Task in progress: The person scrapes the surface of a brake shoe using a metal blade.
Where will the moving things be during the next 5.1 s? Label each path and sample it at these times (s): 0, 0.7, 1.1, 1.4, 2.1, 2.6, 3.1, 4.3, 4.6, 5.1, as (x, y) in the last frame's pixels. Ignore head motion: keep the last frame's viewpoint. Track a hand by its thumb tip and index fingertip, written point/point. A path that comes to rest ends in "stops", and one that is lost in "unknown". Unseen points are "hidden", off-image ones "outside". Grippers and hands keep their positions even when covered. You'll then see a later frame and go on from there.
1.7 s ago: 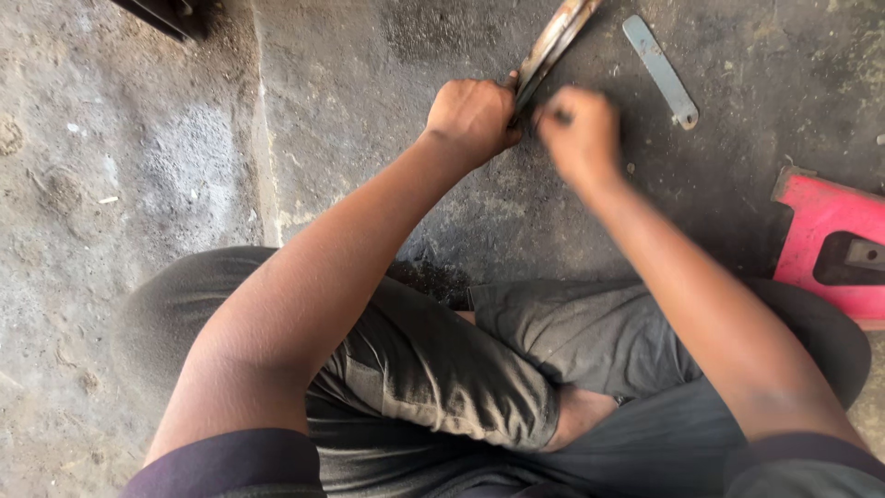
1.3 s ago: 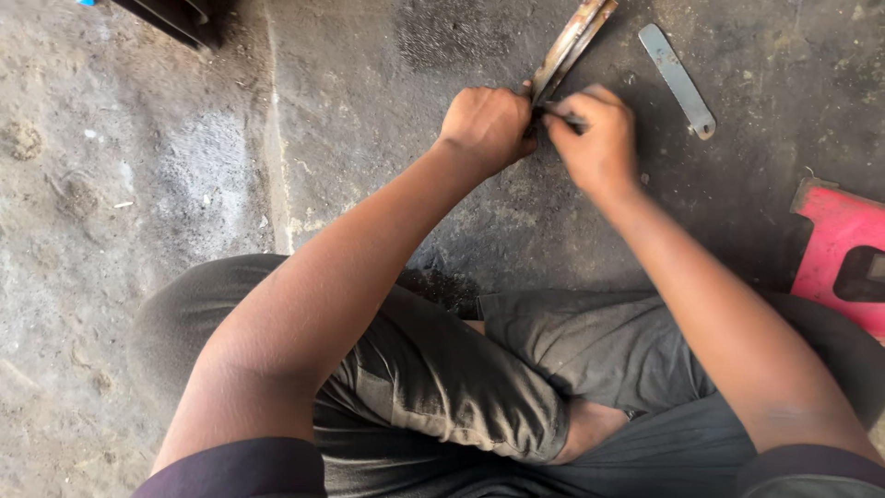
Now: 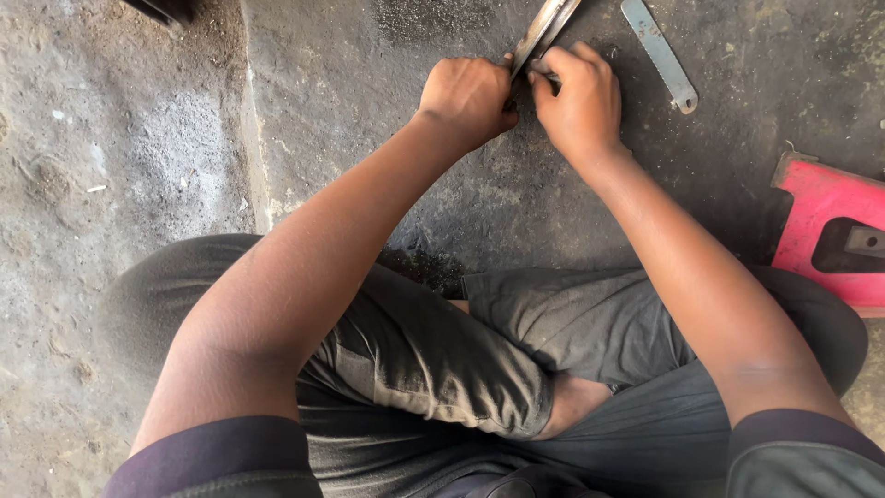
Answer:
small metal scraper blade: (543, 73) (546, 64) (538, 80) (532, 103) (543, 85) (531, 110) (542, 79) (532, 102) (523, 108) (532, 93)
left hand: (510, 117)/(490, 89) (512, 120)/(489, 97) (511, 115)/(492, 85) (507, 118)/(488, 96) (508, 127)/(487, 104) (507, 135)/(489, 107) (505, 134)/(487, 113) (508, 121)/(490, 98) (504, 128)/(486, 105) (502, 123)/(485, 107)
right hand: (533, 77)/(541, 71) (536, 74)/(545, 71) (537, 84)/(541, 75) (535, 91)/(541, 88) (531, 86)/(539, 79) (527, 101)/(531, 90) (533, 91)/(539, 87) (525, 99)/(532, 94) stops

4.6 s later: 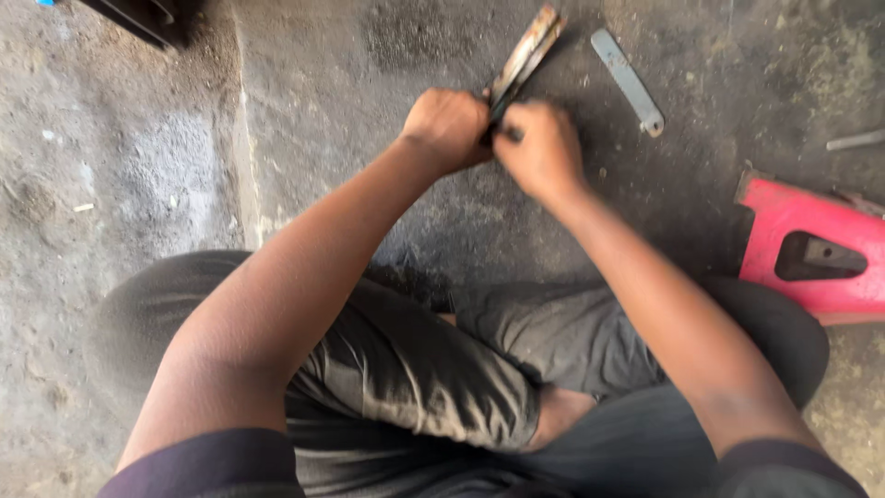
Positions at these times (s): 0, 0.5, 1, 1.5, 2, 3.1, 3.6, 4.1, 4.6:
curved rusty brake shoe: (512, 77) (514, 74) (511, 78) (518, 74) (515, 87) (527, 74) (535, 83) (542, 87) (534, 65)
small metal scraper blade: (507, 133) (515, 119) (517, 104) (518, 103) (512, 137) (617, 34) (663, 26) (674, 24) (659, 26)
left hand: (490, 151)/(473, 130) (488, 146)/(471, 132) (482, 159)/(463, 139) (484, 154)/(468, 137) (482, 152)/(470, 136) (486, 138)/(486, 86) (465, 113)/(508, 68) (474, 115)/(510, 68) (476, 101)/(497, 61)
right hand: (504, 125)/(505, 116) (508, 126)/(510, 118) (506, 120)/(505, 109) (523, 121)/(523, 120) (508, 122)/(510, 116) (599, 48)/(601, 39) (631, 12)/(635, 9) outside/(646, 13) (626, 8)/(634, 11)

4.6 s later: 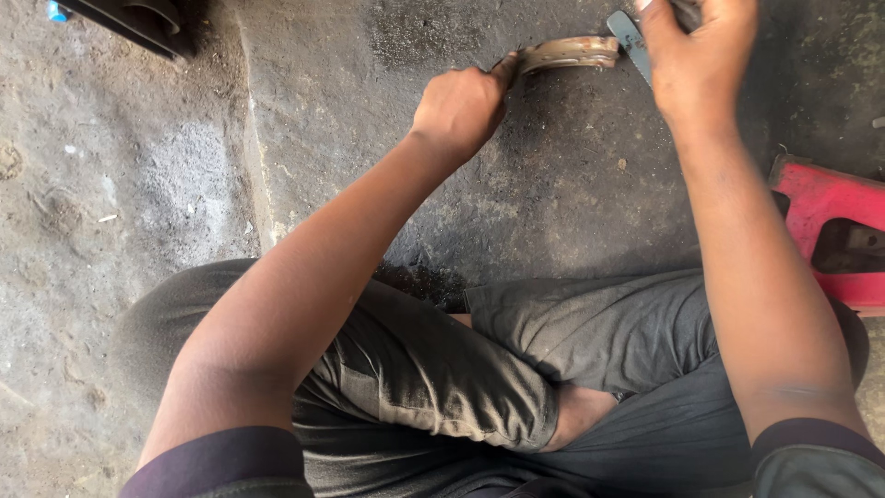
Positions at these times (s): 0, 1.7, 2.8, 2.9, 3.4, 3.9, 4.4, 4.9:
curved rusty brake shoe: (545, 54) (550, 94) (538, 106) (542, 111) (488, 119) (505, 137) (506, 140) (504, 122)
small metal scraper blade: (680, 8) hidden (549, 65) (551, 61) (587, 45) (557, 101) (524, 119) (575, 64)
left hand: (485, 94)/(506, 51) (491, 96)/(506, 96) (553, 97)/(512, 33) (539, 94)/(515, 28) (501, 129)/(484, 97) (499, 132)/(485, 139) (510, 132)/(485, 136) (507, 117)/(483, 123)

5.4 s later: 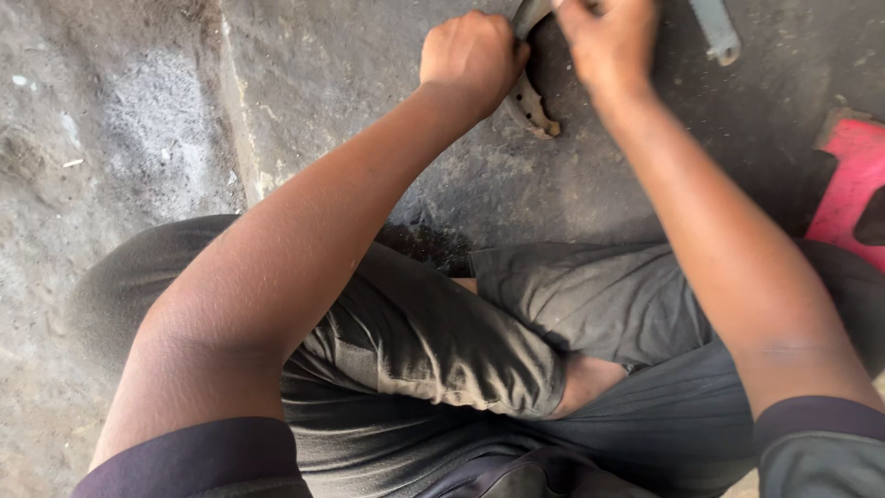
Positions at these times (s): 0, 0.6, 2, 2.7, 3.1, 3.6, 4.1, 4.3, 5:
curved rusty brake shoe: (523, 69) (520, 57) (525, 54) (526, 54) (515, 67) (530, 55) (527, 55) (531, 47) (537, 49)
small metal scraper blade: outside outside outside outside (551, 0) (551, 22) outside (553, 9) outside
left hand: (524, 50)/(494, 55) (522, 56)/(491, 63) (523, 42)/outside (508, 57)/outside (502, 65)/outside (525, 46)/outside (514, 51)/outside (523, 44)/outside (535, 38)/outside
right hand: (545, 8)/(560, 22) outside/(568, 31) outside/(590, 16) outside/(586, 11) outside/(570, 24) (544, 12)/(562, 42) outside/(570, 22) outside/(569, 26) (550, 12)/(565, 38)

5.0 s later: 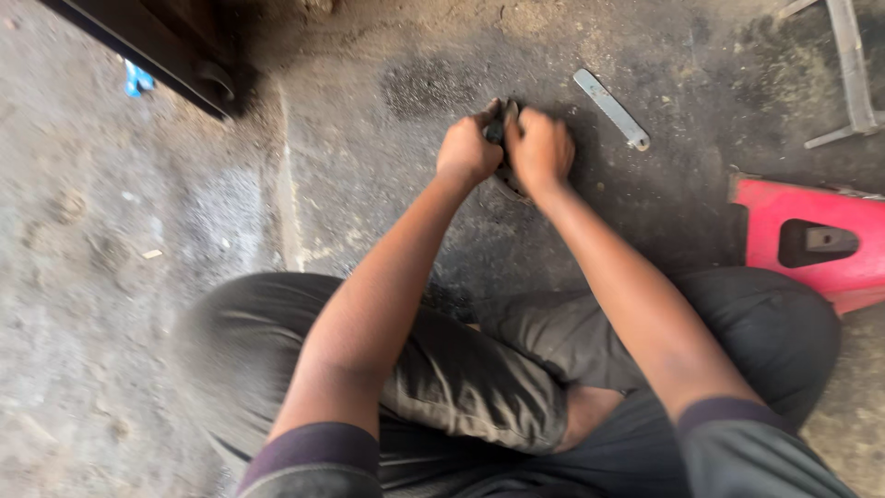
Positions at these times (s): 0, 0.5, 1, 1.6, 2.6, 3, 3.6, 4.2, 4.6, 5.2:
small metal scraper blade: (513, 111) (508, 107) (508, 127) (511, 112) (507, 164) hidden hidden hidden hidden hidden
left hand: (498, 139)/(495, 101) (488, 141)/(491, 106) (485, 145)/(491, 95) (506, 209)/(488, 94) (511, 202)/(487, 91) (510, 198)/(486, 92) (511, 199)/(483, 92) (512, 202)/(487, 96) (509, 203)/(483, 98) (512, 197)/(492, 91)
right hand: (506, 123)/(519, 139) (504, 115)/(517, 133) (502, 119)/(516, 132) (503, 123)/(516, 136) (506, 157)/(520, 171) (507, 145)/(518, 154) (508, 147)/(511, 152) (513, 128)/(517, 132) (509, 138)/(514, 140) (505, 142)/(516, 153)

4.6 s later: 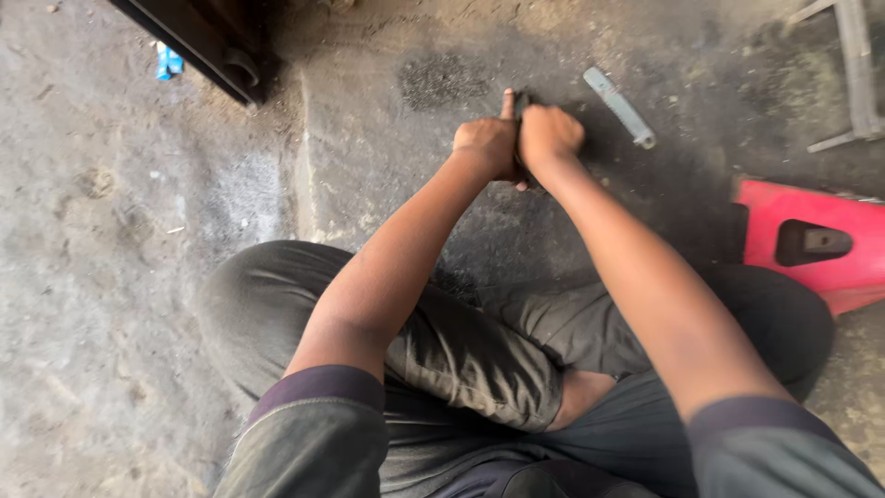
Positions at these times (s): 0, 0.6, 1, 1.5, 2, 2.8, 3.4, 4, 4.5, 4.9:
small metal scraper blade: hidden hidden (536, 133) (551, 111) (529, 92) (527, 111) (539, 97) (534, 99) (536, 100) (526, 136)
right hand: (528, 129)/(533, 130) (524, 132)/(534, 143) (534, 134)/(553, 150) (561, 109)/(553, 93) (536, 116)/(529, 96) (530, 128)/(529, 121) (541, 116)/(537, 108) (539, 126)/(535, 123) (543, 119)/(539, 122) (538, 132)/(540, 130)

